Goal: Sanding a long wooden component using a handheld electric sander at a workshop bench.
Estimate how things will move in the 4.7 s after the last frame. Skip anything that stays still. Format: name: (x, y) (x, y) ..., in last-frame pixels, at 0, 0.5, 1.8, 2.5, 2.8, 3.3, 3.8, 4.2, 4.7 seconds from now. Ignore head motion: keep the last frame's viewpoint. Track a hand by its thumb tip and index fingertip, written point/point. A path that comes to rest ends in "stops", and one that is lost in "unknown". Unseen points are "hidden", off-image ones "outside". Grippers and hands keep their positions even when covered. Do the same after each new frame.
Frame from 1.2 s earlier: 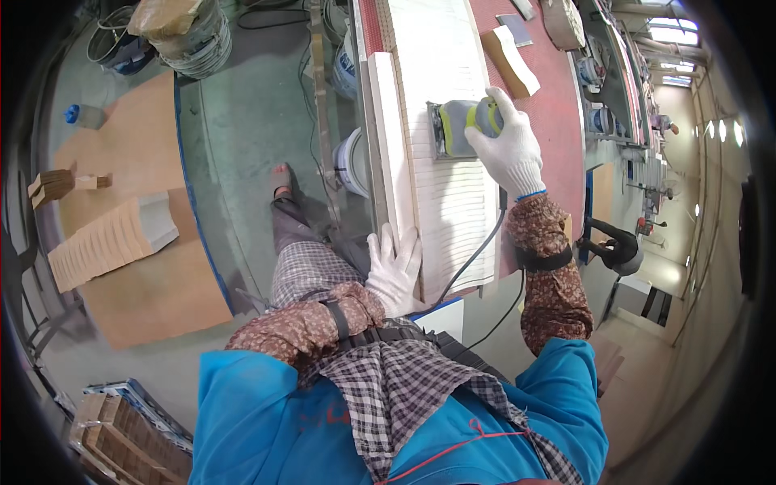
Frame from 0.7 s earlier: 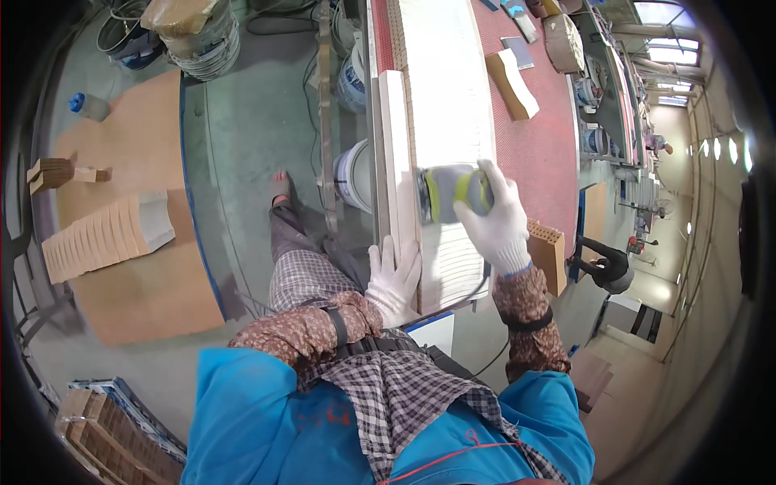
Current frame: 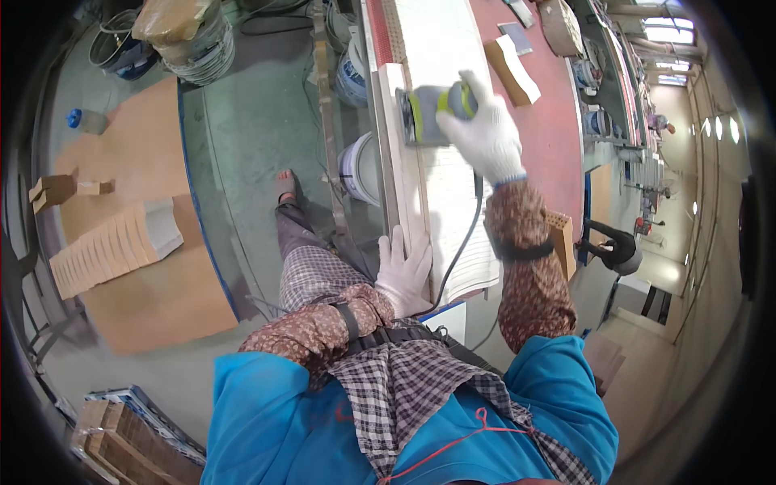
grey and green electric sander: (436, 114) (502, 275) (495, 139) (492, 299) (481, 310) (482, 313) (480, 293) (472, 234) (480, 152)
left hand: (434, 298)/(425, 244) (425, 308)/(417, 240) (417, 283)/(414, 241) (410, 290)/(406, 224) (406, 292)/(402, 222) (395, 269)/(393, 200) (407, 220)/(400, 144) (405, 184)/(396, 105) (384, 186)/(390, 110)
right hand: (446, 116)/(465, 78) (501, 283)/(529, 260) (504, 141)/(524, 119) (493, 306)/(520, 298) (482, 318)/(509, 315) (478, 321)/(508, 318) (479, 307)/(509, 302) (476, 254)/(516, 248) (483, 164)/(517, 159)

